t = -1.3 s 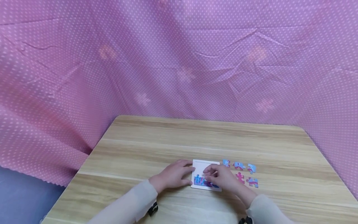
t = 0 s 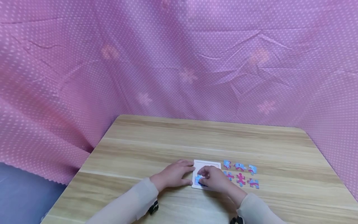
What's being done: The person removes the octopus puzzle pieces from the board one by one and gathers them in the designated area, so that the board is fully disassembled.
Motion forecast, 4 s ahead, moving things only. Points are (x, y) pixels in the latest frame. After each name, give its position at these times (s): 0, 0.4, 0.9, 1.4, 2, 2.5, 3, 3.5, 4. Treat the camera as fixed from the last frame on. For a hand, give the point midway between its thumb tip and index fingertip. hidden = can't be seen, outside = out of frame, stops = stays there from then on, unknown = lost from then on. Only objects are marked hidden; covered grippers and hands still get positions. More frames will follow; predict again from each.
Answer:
blue corner puzzle piece: (199, 180) (199, 180) (212, 179) (227, 183) (229, 188) (228, 191) stops
right hand: (196, 178) (197, 175) (211, 173) (225, 178) (226, 183) (223, 179) (209, 177) (204, 179) (204, 180)

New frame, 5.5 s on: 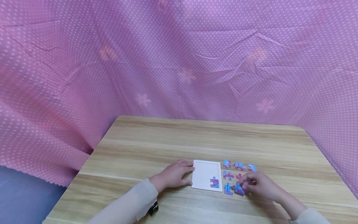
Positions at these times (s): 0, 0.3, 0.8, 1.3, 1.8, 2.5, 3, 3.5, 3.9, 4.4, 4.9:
blue and pink edge puzzle piece: (239, 190) (241, 192) (242, 193) (243, 196) stops
pink and blue corner puzzle piece: (215, 182) (215, 182) (215, 182) (215, 182) (215, 182) (216, 184) (218, 182) (235, 183) (250, 190) (257, 197) (258, 199)
right hand: (238, 186) (239, 189) (240, 189) (224, 179) (212, 181) (213, 179) (215, 177) (233, 178) (247, 184) (252, 191) (254, 193)

